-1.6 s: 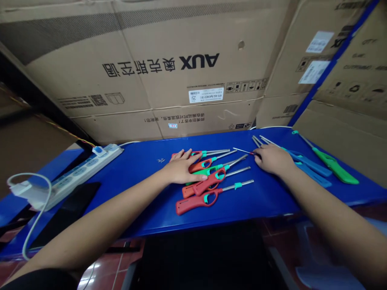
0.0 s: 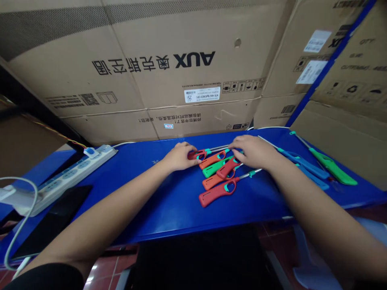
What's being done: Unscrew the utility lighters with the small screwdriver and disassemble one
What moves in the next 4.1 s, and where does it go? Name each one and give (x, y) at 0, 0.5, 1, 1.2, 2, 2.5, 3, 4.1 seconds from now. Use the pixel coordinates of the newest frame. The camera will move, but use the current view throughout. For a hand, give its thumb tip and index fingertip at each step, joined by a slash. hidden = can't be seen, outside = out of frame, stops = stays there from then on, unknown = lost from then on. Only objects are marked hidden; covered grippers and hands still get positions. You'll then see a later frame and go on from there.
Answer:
red utility lighter: (219, 192) (219, 192) (219, 192) (219, 192) (219, 192) (217, 196) (216, 185) (194, 211)
red utility lighter: (195, 155) (195, 154) (186, 165) (180, 178) (169, 200) (210, 157) (201, 156) (201, 156)
left hand: (201, 159)/(197, 150) (197, 154)/(196, 153) (189, 159)/(183, 171) (182, 170)/(174, 183) (173, 193)/(168, 205) (213, 151)/(209, 154) (217, 196)/(215, 178) (190, 220)/(189, 205)
right hand: (233, 151)/(228, 149) (207, 151)/(204, 149) (200, 163)/(202, 163) (195, 175)/(201, 173) (251, 178)/(244, 173) (243, 185)/(236, 184) (245, 183)/(239, 180) (217, 206)/(210, 196)

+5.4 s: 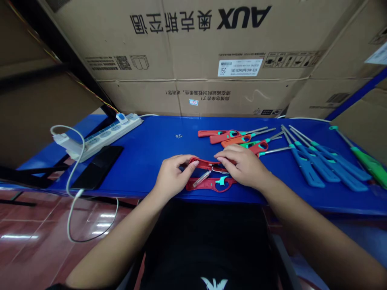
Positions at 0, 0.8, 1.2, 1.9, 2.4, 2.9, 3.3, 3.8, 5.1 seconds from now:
red lighter casing half: (207, 184) (207, 184) (207, 185) (206, 175) (199, 123) (223, 126) stops
metal nozzle tube with igniter wires: hidden hidden (253, 164) (253, 164) (253, 164) (253, 164) (253, 164) (233, 165) (249, 164)
left hand: (198, 162)/(200, 162) (194, 162)/(195, 158) (198, 182)/(196, 175) (192, 181)/(193, 174) (191, 125)/(188, 121) (213, 125)/(211, 125) (208, 156)/(204, 154) (202, 169)/(209, 164) (198, 170)/(203, 164)
right hand: (220, 158)/(215, 158) (236, 186)/(231, 181) (229, 187)/(226, 186) (229, 182)/(225, 174) (217, 195)/(213, 188) (219, 189)/(215, 186) (228, 179)/(226, 170) (231, 172)/(229, 171) (213, 163)/(212, 164)

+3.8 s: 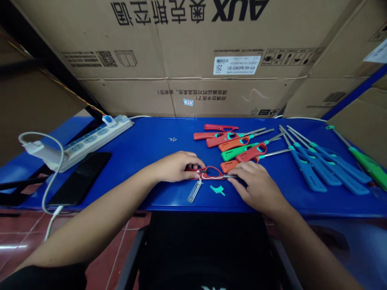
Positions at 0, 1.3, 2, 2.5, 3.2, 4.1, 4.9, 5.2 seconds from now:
red utility lighter: (204, 172) (199, 171) (198, 171) (203, 171) (208, 166) (200, 156) (176, 121) (181, 125)
clear fuel tank: (195, 191) (194, 186) (194, 186) (197, 185) (194, 179) stops
metal nozzle tube with igniter wires: (233, 176) (251, 174) (252, 172) (262, 176) (236, 176) (234, 179) (248, 180) (248, 180)
left hand: (199, 177)/(206, 170) (194, 178)/(200, 170) (194, 177)/(200, 170) (193, 170)/(194, 169) (193, 163)/(193, 165) (184, 156)/(183, 157) (170, 128)/(165, 130) (177, 126)/(172, 126)
right hand: (230, 179)/(228, 177) (210, 169)/(210, 170) (213, 165)/(212, 167) (217, 174)/(218, 174) (236, 177)/(236, 171) (235, 181)/(232, 177) (178, 183)/(191, 182) (183, 163)/(195, 165)

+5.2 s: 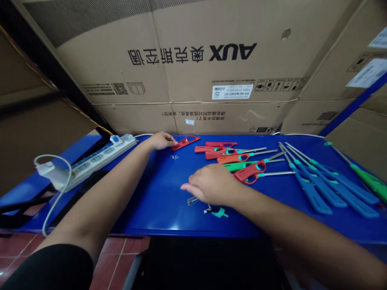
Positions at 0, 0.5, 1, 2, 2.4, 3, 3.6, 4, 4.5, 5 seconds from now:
teal plastic trigger: (220, 213) (220, 213) (220, 213) (220, 213) (220, 212) (209, 176) (197, 151) (202, 152) stops
clear fuel tank: (193, 200) (193, 200) (193, 200) (201, 194) stops
left hand: (180, 144)/(176, 144) (179, 146)/(183, 141) (181, 141)/(183, 137) (200, 196)/(204, 193) (206, 181)/(210, 179) (175, 157)/(175, 151) (176, 160)/(176, 156) (175, 159)/(178, 156) (175, 153)/(180, 151) (174, 157)/(184, 154)
right hand: (185, 184)/(198, 184) (222, 144)/(220, 146) (220, 136)/(218, 135) (267, 197)/(258, 191) (233, 214)/(228, 210) (211, 181)/(211, 179) (198, 154)/(200, 153) (203, 155)/(206, 154) (202, 152)/(204, 152) (204, 151)/(205, 152)

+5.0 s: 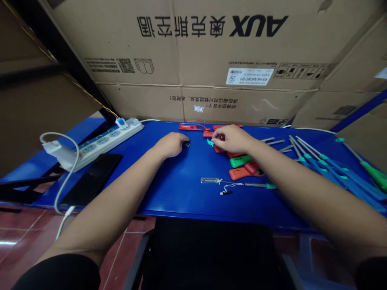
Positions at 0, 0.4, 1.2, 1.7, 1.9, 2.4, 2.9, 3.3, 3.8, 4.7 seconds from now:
clear fuel tank: (210, 180) (210, 180) (210, 180) (210, 180) (210, 180) (210, 180) (212, 180) (206, 176) (209, 174) (207, 171)
left hand: (181, 144)/(191, 141) (167, 130)/(168, 132) (172, 130)/(172, 133) (172, 129)/(172, 132) (176, 131)/(173, 137) (180, 143)/(183, 142) (218, 190)/(218, 181) (211, 181)/(210, 177) (216, 182)/(214, 176) (210, 175)/(212, 172)
right hand: (213, 140)/(213, 141) (179, 147)/(191, 140) (173, 144)/(179, 143) (174, 142)/(182, 143) (181, 129)/(188, 133) (224, 154)/(224, 156) (228, 183)/(229, 187) (227, 184)/(228, 183) (223, 179)/(221, 180) (217, 173)/(214, 176)

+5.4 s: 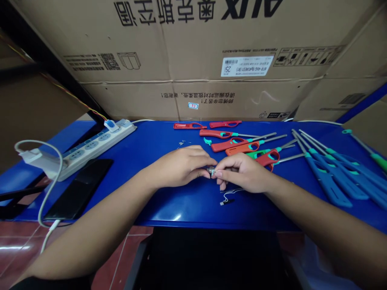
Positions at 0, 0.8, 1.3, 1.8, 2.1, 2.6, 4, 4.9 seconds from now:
teal plastic trigger: (207, 142) (207, 142) (207, 142) (207, 142) (207, 142) (207, 142) (196, 142) (195, 142)
clear fuel tank: (210, 171) (160, 141) hidden hidden hidden hidden hidden (144, 143)
left hand: (211, 176)/(216, 171) (161, 143)/(163, 139) (165, 145)/(166, 139) (177, 148)/(178, 149) (176, 146)/(177, 148) (178, 143)/(178, 143) (170, 126)/(170, 129) (186, 135)/(183, 141)
right hand: (215, 177)/(216, 181) (194, 139)/(193, 141) (179, 139)/(179, 139) (193, 144)/(193, 146) (185, 141)/(183, 143) (186, 140)/(185, 142) (195, 145)/(199, 143) (246, 136)/(244, 133)

